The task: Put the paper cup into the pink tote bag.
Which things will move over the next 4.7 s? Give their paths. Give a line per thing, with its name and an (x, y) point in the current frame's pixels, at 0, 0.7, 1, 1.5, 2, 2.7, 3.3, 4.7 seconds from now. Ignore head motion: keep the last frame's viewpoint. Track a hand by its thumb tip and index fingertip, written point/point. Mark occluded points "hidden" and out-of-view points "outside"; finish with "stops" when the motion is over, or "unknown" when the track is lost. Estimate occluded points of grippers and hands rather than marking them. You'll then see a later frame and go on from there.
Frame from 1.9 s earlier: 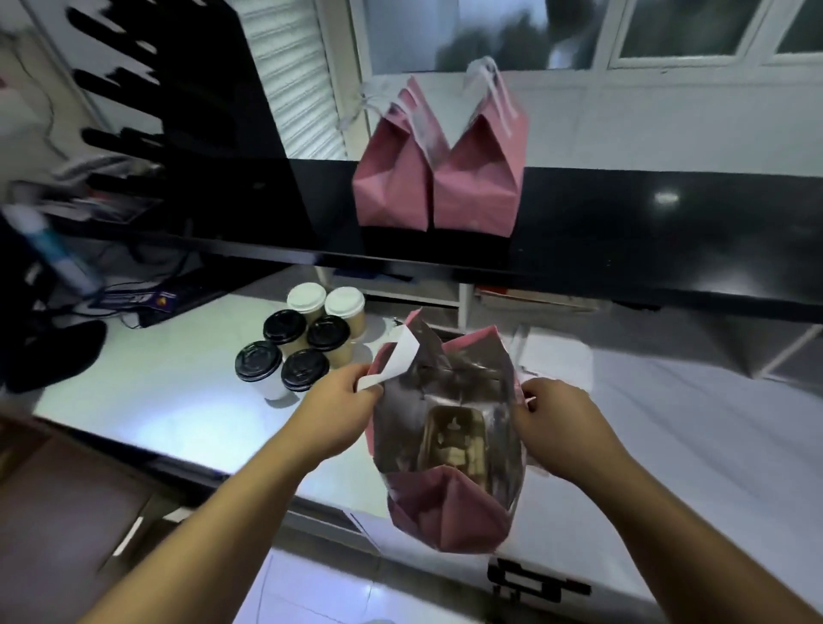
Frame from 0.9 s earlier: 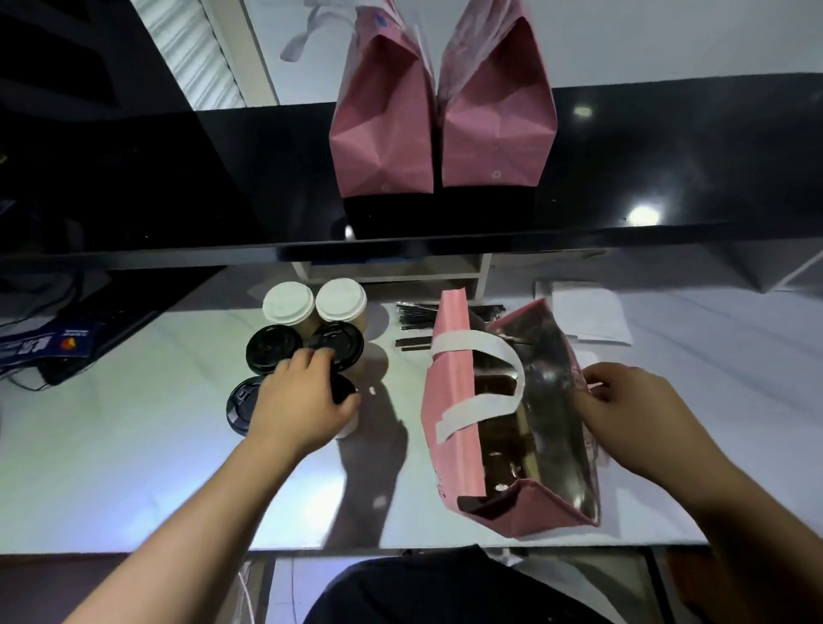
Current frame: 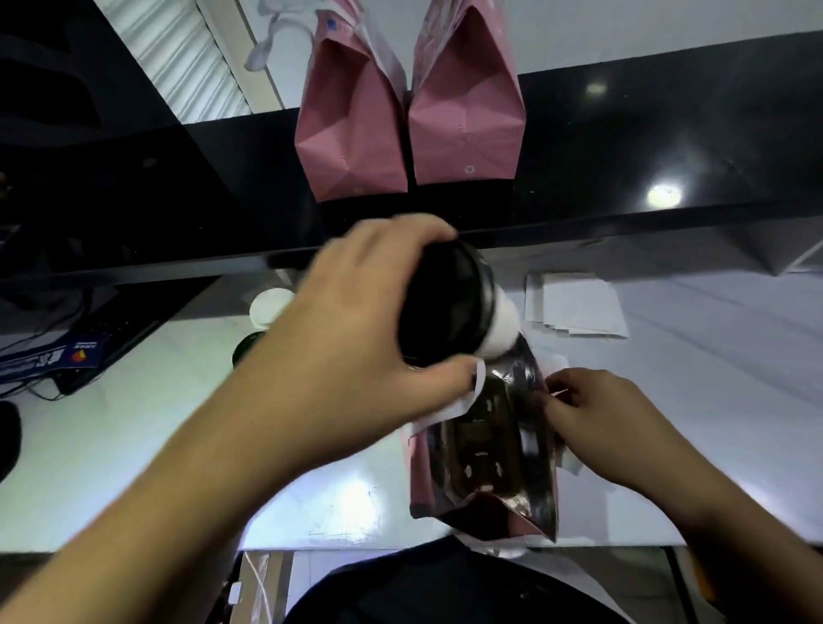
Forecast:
pink tote bag with white handles: (486, 444) (490, 429) (480, 425) (472, 425) (472, 426) (470, 421) (511, 452) (475, 411)
white paper cup with black lid: (457, 306) (507, 387) (500, 388) (490, 382) stops
white paper cup with black lid: (243, 411) (243, 411) (243, 411) (243, 411) (263, 405) (251, 364) (508, 411) (494, 482)
left hand: (470, 370)/(456, 240) (493, 405)/(495, 353) (481, 411)/(497, 357) (442, 337)/(436, 315) (272, 417)/(239, 401) (254, 400)/(214, 333) (516, 460)/(531, 363) (478, 459)/(525, 440)
right hand: (532, 389)/(532, 406) (558, 401)/(582, 429) (560, 402)/(586, 431) (546, 391)/(550, 424) (531, 390)/(528, 418) (532, 388)/(524, 409) (561, 396)/(565, 426) (556, 395)/(572, 420)

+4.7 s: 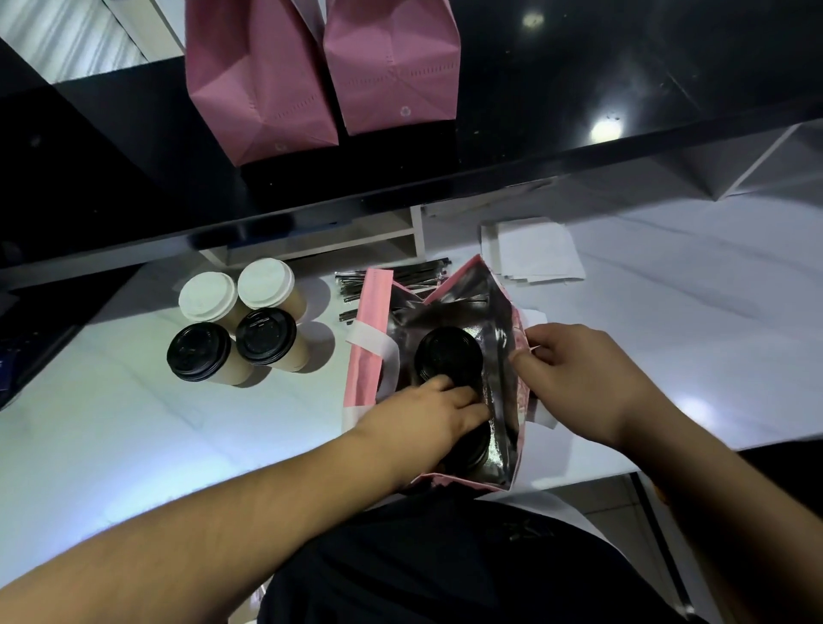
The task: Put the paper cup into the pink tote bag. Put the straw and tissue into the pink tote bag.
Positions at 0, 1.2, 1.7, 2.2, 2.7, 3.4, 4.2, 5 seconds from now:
pink tote bag with white handles: (440, 380) (472, 355) (470, 354) (471, 358) (470, 359) (475, 383) (487, 360) (664, 339)
white paper cup with black lid: (468, 444) (475, 404) stops
wrapped black straw: hidden hidden (395, 291) (384, 279) (346, 241) hidden hidden hidden
left hand: (450, 425)/(494, 399) (365, 309)/(379, 304) (364, 305)/(372, 304) (358, 293)/(363, 296) (308, 273)/(310, 293) (472, 345)/(464, 343) (417, 237)/(443, 241) (503, 243)/(513, 242)
right hand: (522, 351)/(540, 374) (536, 319)/(559, 356) (534, 320)/(545, 358) (535, 322)/(551, 362) (538, 324)/(557, 362) (543, 318)/(554, 355) (576, 315)/(583, 358) (753, 292)/(793, 333)

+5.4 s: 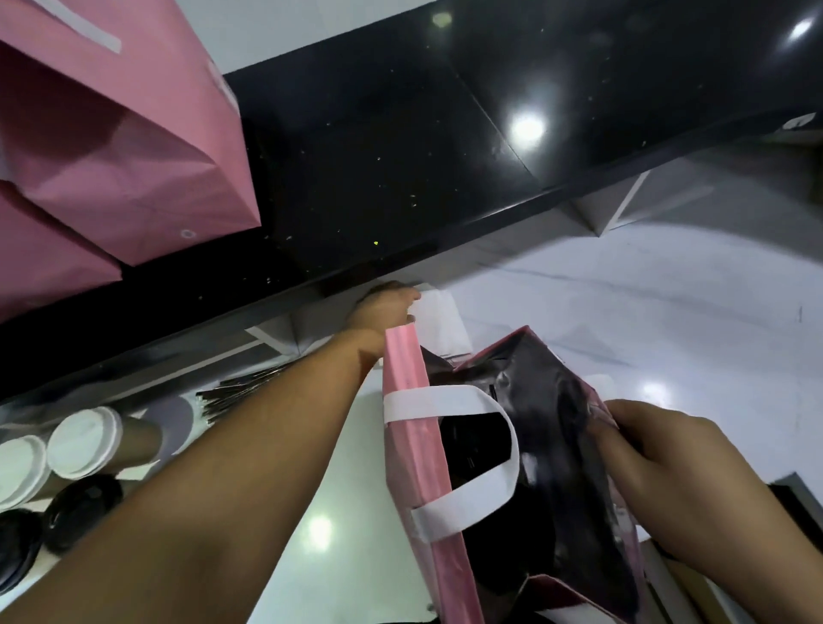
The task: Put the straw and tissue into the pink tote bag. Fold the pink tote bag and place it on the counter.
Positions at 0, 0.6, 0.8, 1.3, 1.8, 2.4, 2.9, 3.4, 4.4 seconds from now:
pink tote bag with white handles: (512, 476) (494, 447) (496, 451) (491, 465) (491, 573) (503, 502) (475, 480) (431, 480) (355, 534)
white tissue: (437, 319) (439, 316) (438, 315) (359, 344) (532, 510) (490, 495) (488, 473) stops
left hand: (410, 311)/(414, 292) (412, 306)/(415, 297) (408, 308)/(404, 318) (337, 338)/(348, 339) (480, 478)/(507, 478) (456, 439)/(462, 443) unknown
right hand: (592, 415)/(620, 467) (571, 403)/(595, 430) (574, 404)/(594, 437) (569, 402)/(607, 450) (574, 461)/(585, 471) (575, 416)/(616, 467) (481, 373)/(487, 337) (482, 358)/(502, 383) (445, 483)/(431, 462)

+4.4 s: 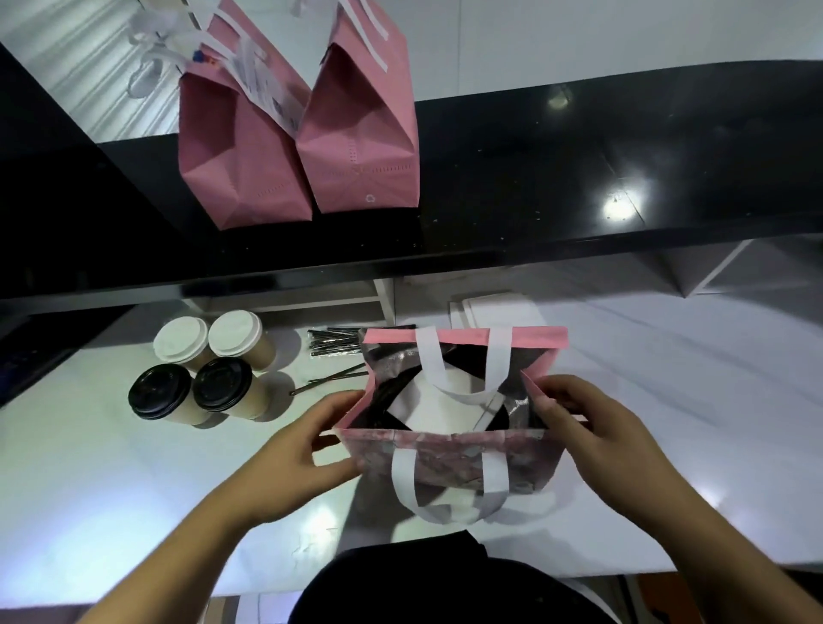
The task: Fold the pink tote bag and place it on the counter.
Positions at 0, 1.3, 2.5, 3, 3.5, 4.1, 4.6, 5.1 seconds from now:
pink tote bag with white handles: (453, 425) (461, 423) (462, 423) (465, 431) (468, 434) (462, 424) (459, 422) (496, 434)
left hand: (367, 462)/(370, 396) (382, 391)/(397, 365) (380, 389)/(400, 377) (443, 379)/(450, 368) (463, 400)/(473, 389) (385, 380)/(393, 370) (384, 374)/(391, 363) (382, 346)/(385, 310)
right hand: (538, 397)/(527, 385) (529, 388)/(521, 372) (540, 388)/(537, 378) (509, 405)/(508, 399) (499, 390)/(498, 385) (536, 395)/(547, 393) (501, 427)/(496, 372) (541, 373)/(534, 381)

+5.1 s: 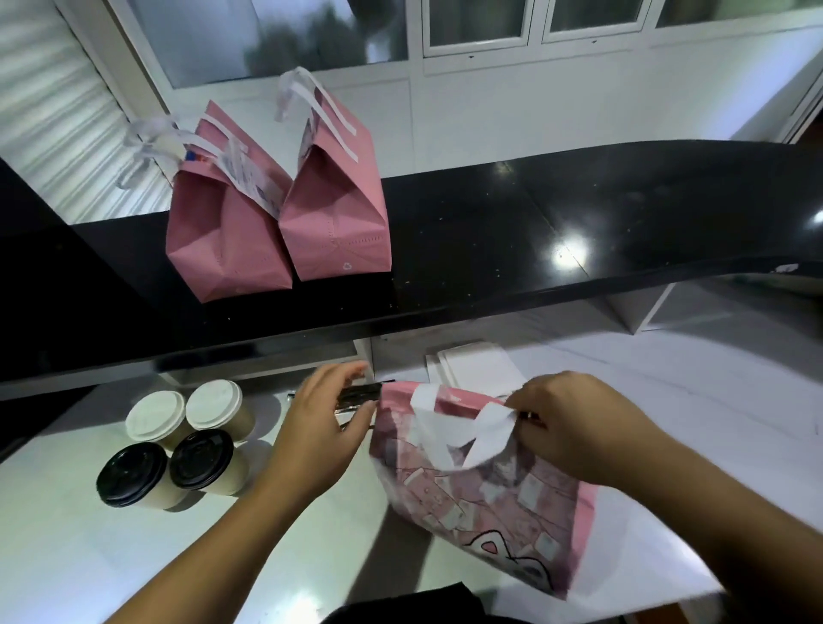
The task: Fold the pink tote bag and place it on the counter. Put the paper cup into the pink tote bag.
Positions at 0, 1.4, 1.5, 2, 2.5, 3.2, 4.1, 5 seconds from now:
pink tote bag with white handles: (482, 482) (447, 187) (441, 188) (445, 188) (446, 198) stops
left hand: (369, 403)/(369, 368) (413, 213)/(416, 186) (413, 218)/(409, 186) (426, 240)/(404, 192) (465, 270)/(455, 218) outside unknown
right hand: (517, 415)/(512, 423) (448, 87)/(454, 91) (438, 96)/(448, 101) (441, 108)/(470, 132) (507, 197)/(534, 223) outside unknown

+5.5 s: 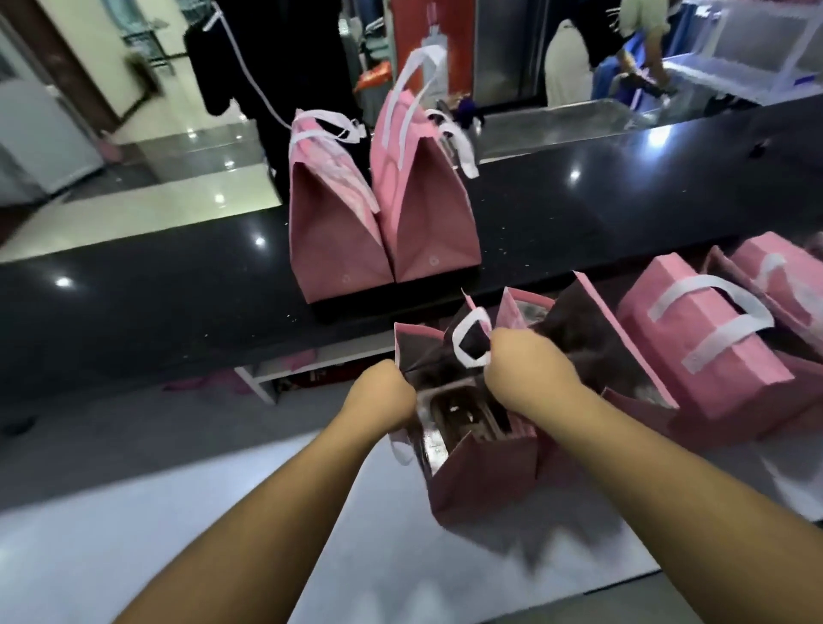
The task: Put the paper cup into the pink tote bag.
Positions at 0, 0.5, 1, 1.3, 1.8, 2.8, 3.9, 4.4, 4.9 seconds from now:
pink tote bag with white handles: (465, 418) (283, 521) outside hidden hidden hidden hidden hidden hidden
left hand: (393, 392)/(402, 396) (190, 513)/(223, 501) outside unknown
right hand: (506, 360)/(503, 359) (314, 399)/(342, 434) outside outside unknown

